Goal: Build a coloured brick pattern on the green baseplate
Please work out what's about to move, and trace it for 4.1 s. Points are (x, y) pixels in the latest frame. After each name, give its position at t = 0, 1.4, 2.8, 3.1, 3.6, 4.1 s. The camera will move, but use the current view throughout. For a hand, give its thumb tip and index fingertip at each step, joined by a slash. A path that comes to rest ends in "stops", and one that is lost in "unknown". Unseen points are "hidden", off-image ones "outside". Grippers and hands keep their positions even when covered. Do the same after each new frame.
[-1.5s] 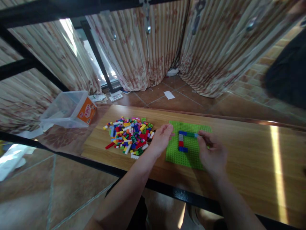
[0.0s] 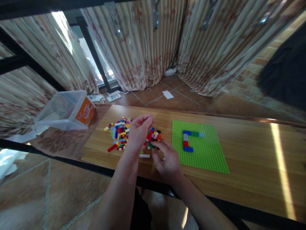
dark green brick: (151, 145) (197, 149) stops
left hand: (154, 118)/(153, 117) (189, 142)/(194, 142) (194, 148)/(198, 145) (195, 149)/(199, 146) (187, 140)/(194, 135) (217, 175)/(204, 150)
right hand: (155, 150)/(150, 144) (201, 151)/(197, 148) (200, 151)/(195, 149) (199, 151)/(195, 149) (213, 144)/(207, 142) (223, 138)/(216, 136)

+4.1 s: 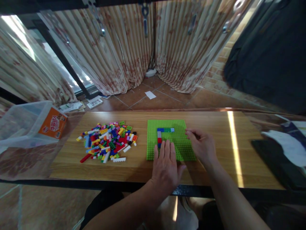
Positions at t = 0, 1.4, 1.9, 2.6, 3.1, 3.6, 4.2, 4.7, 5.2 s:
yellow brick: hidden hidden hidden hidden (150, 132) (158, 137) (152, 136) (142, 129) (157, 137)
small lime green brick: hidden hidden hidden hidden (150, 136) (161, 139) hidden hidden hidden
left hand: (185, 165)/(174, 145) (163, 144)/(162, 136) (120, 132)/(122, 130) (130, 127)/(132, 123) (152, 133)/(152, 130) (162, 141)/(161, 138) (156, 134)/(155, 133) (143, 127)/(144, 124) (161, 137)/(160, 134)
right hand: (187, 132)/(184, 130) (176, 134)/(175, 134) (177, 133)/(174, 133) (183, 131)/(179, 131) (179, 131)/(175, 130) (158, 143)/(155, 138) (162, 142)/(159, 138) (147, 142)/(144, 137) (158, 140)/(155, 133)

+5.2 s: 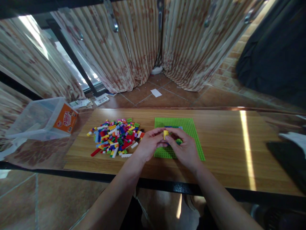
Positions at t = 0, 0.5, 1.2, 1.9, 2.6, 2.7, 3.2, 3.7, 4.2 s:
yellow brick: (165, 134) (187, 134) (183, 141) stops
left hand: (170, 135)/(169, 132) (168, 135)/(170, 132) (165, 138)/(167, 134) (169, 143)/(172, 137) (177, 157)/(181, 145) (177, 156)/(181, 145) (174, 149)/(180, 142) (155, 135)/(161, 129) (182, 155)/(182, 141)
right hand: (167, 137)/(164, 131) (185, 133)/(185, 131) (185, 137)/(181, 138) (183, 143)/(180, 139) (182, 143)/(180, 140) (182, 143)/(180, 140) (183, 143)/(180, 139) (195, 130)/(189, 128) (194, 130)/(189, 129)

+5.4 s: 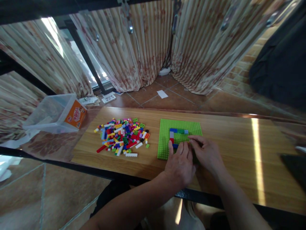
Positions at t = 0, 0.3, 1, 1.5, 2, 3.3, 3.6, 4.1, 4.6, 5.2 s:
left hand: (197, 164)/(192, 145) (198, 166)/(191, 146) (160, 133)/(162, 127) (166, 141)/(170, 124) (168, 141)/(172, 123) (169, 142)/(173, 125) (168, 142)/(172, 125) (151, 130)/(157, 122) (118, 132)/(123, 127) (124, 133)/(127, 127)
right hand: (192, 140)/(187, 138) (191, 140)/(187, 138) (197, 136)/(194, 134) (197, 135)/(193, 133) (196, 136)/(192, 134) (196, 137)/(192, 136) (196, 139)/(191, 137) (197, 138)/(193, 137) (194, 138)/(192, 138) (192, 137)/(190, 137)

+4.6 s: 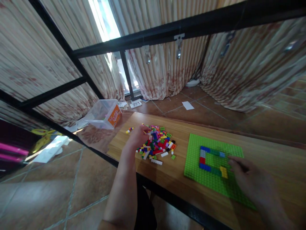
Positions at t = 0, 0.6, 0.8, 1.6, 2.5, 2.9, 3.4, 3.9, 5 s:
blue brick: hidden hidden (156, 133) (225, 154) (222, 156) stops
left hand: (147, 136)/(152, 132) (152, 138)/(155, 133) (161, 137)/(163, 132) (207, 153)/(208, 153) (203, 157)/(205, 155) stops
right hand: (231, 161)/(227, 160) (229, 159)/(224, 158) (230, 158)/(225, 157) (225, 156)/(223, 152) (224, 158)/(224, 157) (222, 158)/(224, 157) stops

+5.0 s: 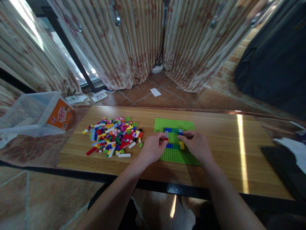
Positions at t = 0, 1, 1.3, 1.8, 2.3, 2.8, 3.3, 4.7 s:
left hand: (165, 141)/(167, 137) (166, 142)/(167, 138) (166, 142)/(167, 138) (166, 142)/(167, 138) (165, 142)/(167, 138) (166, 142)/(167, 138) (165, 143)/(167, 138) (163, 147)/(164, 125)
right hand: (179, 135)/(182, 135) (179, 136)/(181, 138) (179, 135)/(181, 137) (186, 132)/(185, 134) (180, 131)/(186, 133) (179, 130)/(186, 132) (180, 134)/(185, 133) (178, 144)/(181, 122)

